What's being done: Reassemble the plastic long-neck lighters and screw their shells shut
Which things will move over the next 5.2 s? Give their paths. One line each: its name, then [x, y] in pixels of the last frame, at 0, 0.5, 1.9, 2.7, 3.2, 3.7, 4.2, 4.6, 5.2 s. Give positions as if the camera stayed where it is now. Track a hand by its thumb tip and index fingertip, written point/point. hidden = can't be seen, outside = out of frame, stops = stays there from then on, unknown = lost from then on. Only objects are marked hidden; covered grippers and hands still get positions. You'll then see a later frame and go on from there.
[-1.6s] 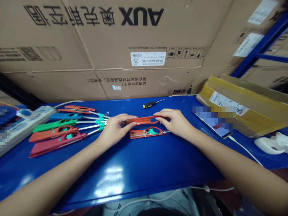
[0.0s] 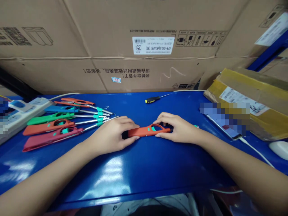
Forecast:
orange long-neck lighter: [149, 131] [150, 132] [150, 125] [150, 127] [149, 129] [151, 123] [151, 123] [149, 125] [150, 130]
left hand: [137, 136]/[139, 132] [138, 137]/[142, 131] [135, 132]/[139, 126] [140, 134]/[145, 126] [141, 134]/[146, 127] [136, 127]/[136, 123] [142, 124]/[140, 120] [144, 129]/[146, 121] [146, 128]/[144, 138]
right hand: [158, 135]/[153, 127] [157, 137]/[154, 128] [162, 124]/[161, 123] [159, 128]/[154, 123] [156, 132]/[154, 128] [164, 124]/[160, 123] [160, 128]/[155, 115] [155, 129]/[150, 122] [156, 128]/[151, 127]

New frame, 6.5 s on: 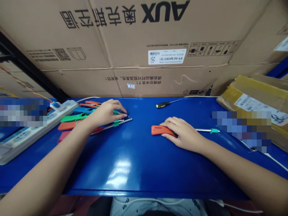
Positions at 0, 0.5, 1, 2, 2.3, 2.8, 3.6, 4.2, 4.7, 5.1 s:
orange long-neck lighter: [163, 130] [164, 131] [168, 144] stops
black and yellow screwdriver: [164, 104] [164, 104] [164, 104] [155, 133] [158, 135] [186, 107] [186, 114] stops
tiny screw: hidden hidden [153, 122] [148, 124] [151, 125] [156, 131] [159, 138] [158, 138] [158, 137] [156, 135]
left hand: [126, 115]/[126, 114] [132, 116]/[131, 117] [155, 121]/[153, 122] [149, 122]/[151, 123] [154, 126]/[154, 122] [157, 134]/[159, 129] [161, 142]/[161, 142] [161, 141]/[160, 140] [160, 139]/[159, 141] [159, 137]/[158, 139]
right hand: [163, 135]/[159, 128] [163, 134]/[159, 128] [169, 110]/[165, 104] [155, 138]/[152, 134] [159, 140]/[156, 134] [188, 106]/[182, 104] [195, 103]/[190, 106] [197, 106]/[194, 106] [198, 106]/[194, 106] [196, 107]/[193, 107]

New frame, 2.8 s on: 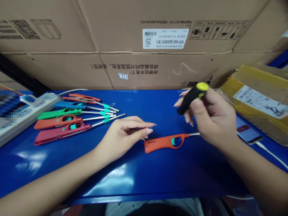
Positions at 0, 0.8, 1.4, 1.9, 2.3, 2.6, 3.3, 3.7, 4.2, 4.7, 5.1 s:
black and yellow screwdriver: [190, 99] [190, 108] [194, 107] [193, 107] [191, 108] [191, 108] [186, 116] [180, 121] [178, 122] [177, 123] [176, 123]
tiny screw: [152, 128] [155, 136] [155, 136] [155, 135] [152, 132] [152, 133] [157, 145] [155, 148] [155, 147] hidden hidden
left hand: [153, 132]/[156, 126] [158, 141]/[158, 140] [157, 139]/[156, 139] [157, 138]/[156, 139] [155, 135]/[154, 138] [158, 140]/[155, 131] [163, 157]/[165, 141] [163, 157]/[165, 146] stops
right hand: [192, 99]/[184, 96] [202, 95]/[194, 98] [204, 98]/[200, 98] [206, 98]/[200, 98] [204, 99]/[198, 99] [206, 100]/[199, 101] [188, 115]/[182, 103] [173, 131]/[174, 109] [170, 130]/[171, 109] [169, 132]/[170, 111] [169, 129]/[169, 112]

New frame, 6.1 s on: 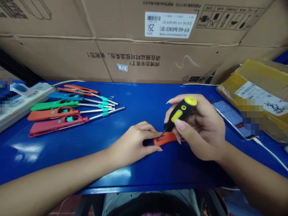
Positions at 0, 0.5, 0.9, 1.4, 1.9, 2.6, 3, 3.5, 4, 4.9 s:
black and yellow screwdriver: [179, 115] [177, 112] [180, 117] [180, 115] [183, 119] [185, 120] [182, 121] [182, 119] [181, 117] [184, 117]
right hand: [173, 123]/[171, 105] [166, 124]/[180, 97] [169, 128]/[174, 104] [178, 118]/[169, 96] [173, 130]/[168, 102] [171, 134]/[172, 105] [179, 127]/[168, 112] [179, 126]/[169, 100] [175, 120]/[165, 100] [174, 129]/[172, 98]

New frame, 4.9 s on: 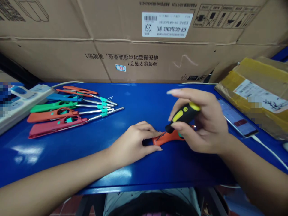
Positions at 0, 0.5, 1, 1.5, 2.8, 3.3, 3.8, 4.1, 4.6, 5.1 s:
orange long-neck lighter: [171, 137] [171, 137] [171, 136] [164, 140] [171, 136] [171, 136] [171, 136] [170, 136] [162, 140] [169, 138]
black and yellow screwdriver: [181, 116] [181, 120] [179, 116] [179, 123] [178, 116] [179, 117] [177, 116] [177, 117] [178, 127] [176, 124]
right hand: [171, 128]/[168, 97] [177, 124]/[168, 107] [181, 118]/[168, 93] [164, 131]/[164, 109] [178, 122]/[168, 98] [177, 131]/[165, 97] [175, 125]/[168, 84] [175, 128]/[167, 88] [169, 141]/[161, 117] [176, 140]/[159, 109]

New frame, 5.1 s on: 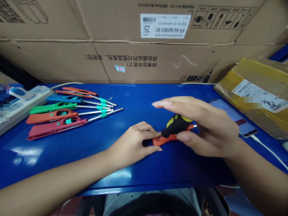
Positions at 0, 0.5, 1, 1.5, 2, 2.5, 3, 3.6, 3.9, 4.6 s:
black and yellow screwdriver: [175, 125] [175, 124] [174, 121] [173, 121] [172, 125] [171, 125] [169, 124] [199, 86] [159, 111] [130, 105]
left hand: [162, 150]/[164, 141] [162, 150]/[164, 140] [162, 150]/[165, 139] [162, 150]/[164, 138] [163, 150]/[164, 138] [162, 148]/[164, 142] [162, 147]/[162, 144] [161, 149]/[165, 135] [161, 153]/[164, 141] [154, 138]/[151, 127]
right hand: [175, 140]/[157, 109] [176, 132]/[162, 107] [169, 132]/[161, 109] [179, 126]/[159, 102] [179, 129]/[161, 112] [170, 133]/[161, 115] [167, 133]/[160, 113] [197, 94]/[207, 65] [163, 115]/[147, 112] [172, 143]/[166, 127]

